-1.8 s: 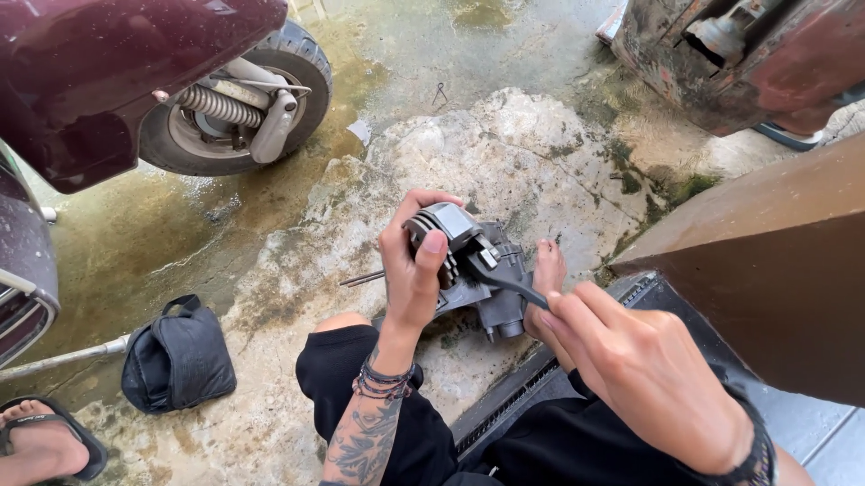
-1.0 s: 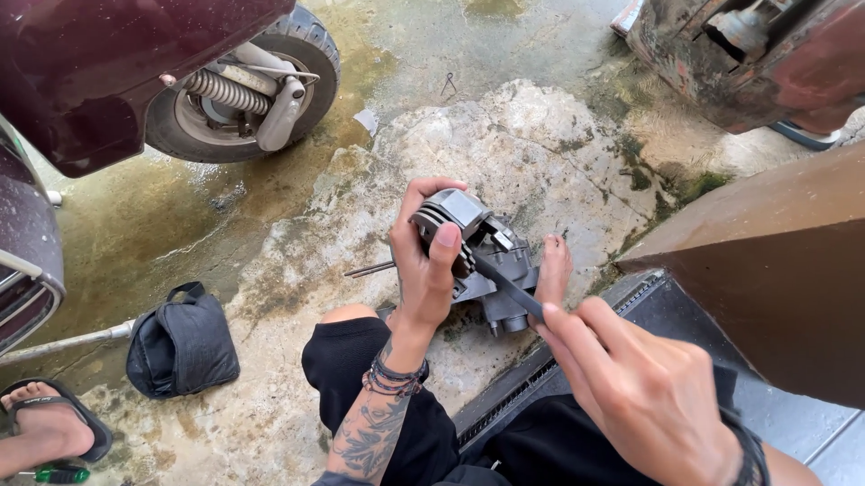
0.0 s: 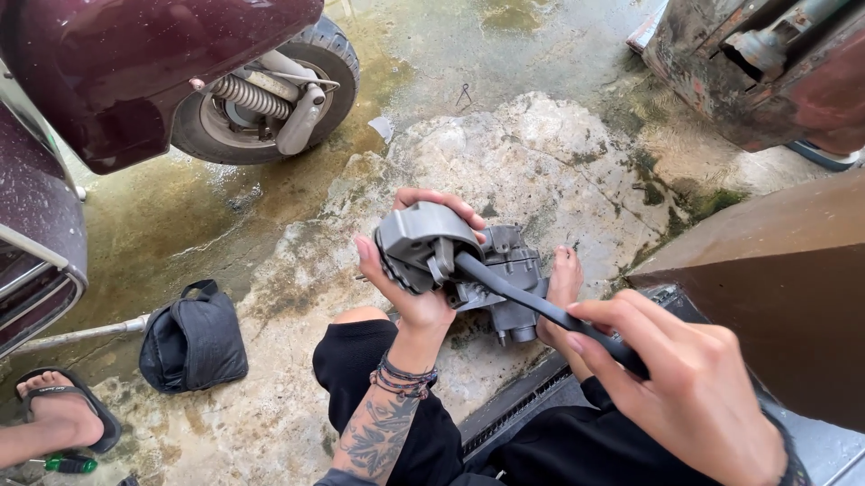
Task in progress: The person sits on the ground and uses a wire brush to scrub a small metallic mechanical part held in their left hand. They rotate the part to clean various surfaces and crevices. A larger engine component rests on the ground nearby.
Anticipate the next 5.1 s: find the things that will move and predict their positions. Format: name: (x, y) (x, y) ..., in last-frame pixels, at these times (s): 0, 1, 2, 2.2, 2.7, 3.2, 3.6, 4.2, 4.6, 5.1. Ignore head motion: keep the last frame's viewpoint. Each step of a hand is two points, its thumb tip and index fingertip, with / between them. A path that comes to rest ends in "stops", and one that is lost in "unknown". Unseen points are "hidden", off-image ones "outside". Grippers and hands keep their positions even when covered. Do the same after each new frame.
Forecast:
small metal gear selector housing: (427, 247) (432, 249) (412, 238) (429, 247) (443, 245) (446, 243) (411, 238) (431, 229) (452, 255) (457, 252)
black wire brush: (541, 306) (545, 317) (546, 286) (536, 290) (527, 288) (516, 289) (557, 286) (532, 291) (531, 285) (509, 289)
left hand: (360, 238)/(438, 211) (395, 267)/(425, 206) (350, 227)/(409, 199) (392, 254)/(424, 209) (428, 238)/(443, 207) (431, 232)/(443, 205) (355, 185)/(426, 191) (384, 193)/(426, 190) (433, 240)/(456, 217) (446, 236)/(455, 216)
right hand: (574, 336)/(578, 316) (549, 302)/(529, 333) (574, 307)/(567, 287) (558, 310)/(549, 288) (558, 314)/(550, 292) (546, 324)/(541, 292) (601, 315)/(589, 285) (568, 316)/(556, 287) (556, 305)/(541, 278) (543, 313)/(526, 292)

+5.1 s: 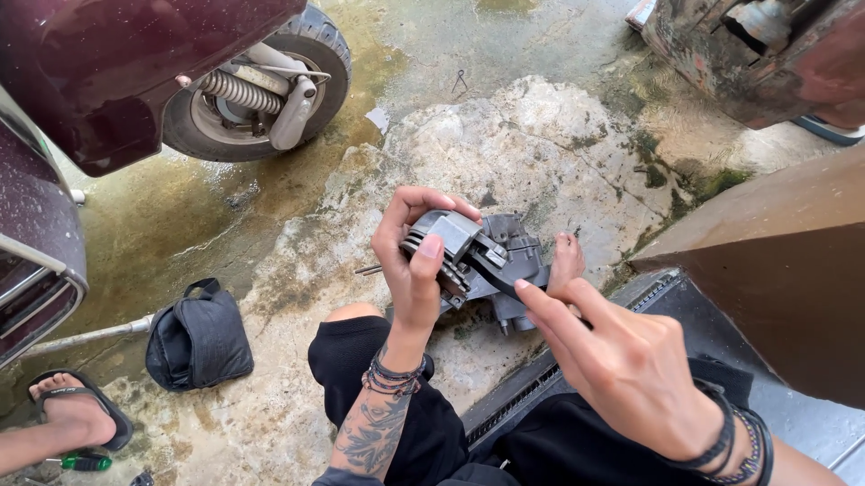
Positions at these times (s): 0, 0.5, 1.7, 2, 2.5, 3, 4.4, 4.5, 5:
small metal gear selector housing: (451, 248) (456, 246) (396, 233) (416, 227) (487, 253) (510, 235) (520, 267) (523, 266) (525, 259)
black wire brush: (507, 283) (510, 284) (589, 272) (599, 242) (593, 200) (570, 171) (587, 177) (589, 182) (594, 182)
left hand: (438, 232)/(449, 211) (452, 215)/(462, 208) (344, 181)/(405, 185) (361, 182)/(418, 180) (468, 219)/(490, 201) (489, 237)/(513, 201) (518, 293)/(533, 190) (511, 280)/(541, 199) (518, 311)/(520, 172)
right hand: (542, 308)/(524, 287) (566, 305)/(523, 289) (625, 289)/(617, 270) (644, 286)/(641, 251) (565, 271)/(566, 219) (546, 231)/(548, 189) (558, 250)/(563, 199) (564, 261)/(565, 200) (578, 258)/(578, 198)

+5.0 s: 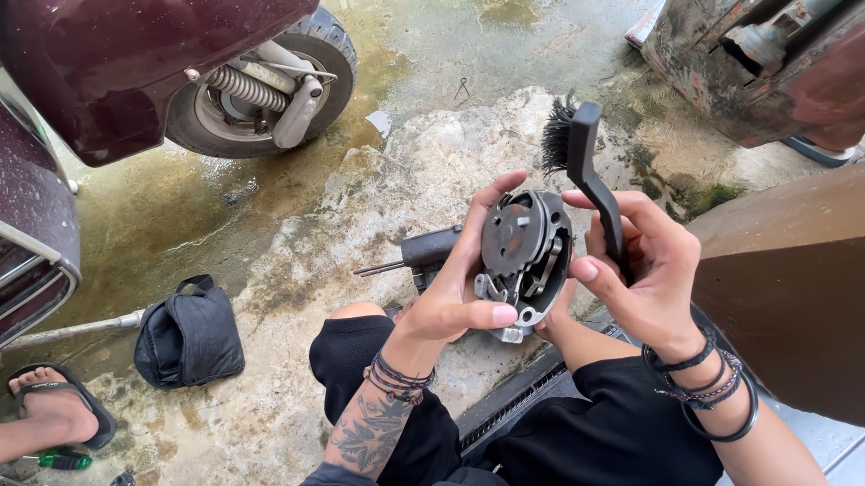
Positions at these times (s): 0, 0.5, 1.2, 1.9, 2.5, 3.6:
small metal gear selector housing: (524, 257) (503, 255) (522, 264) (531, 277) (531, 278) (519, 275)
black wire brush: (592, 185) (604, 197) (616, 261) (585, 254) (593, 244) (574, 329)
left hand: (517, 305)/(521, 173) (480, 274)/(512, 183) (523, 279)/(537, 206) (536, 301)/(550, 221) (534, 291)/(549, 223) (520, 294)/(543, 220)
right hand: (575, 257)/(576, 200) (637, 221)/(609, 214) (616, 289)/(628, 238) (549, 295)/(544, 229) (549, 273)/(548, 221) (556, 327)/(595, 312)

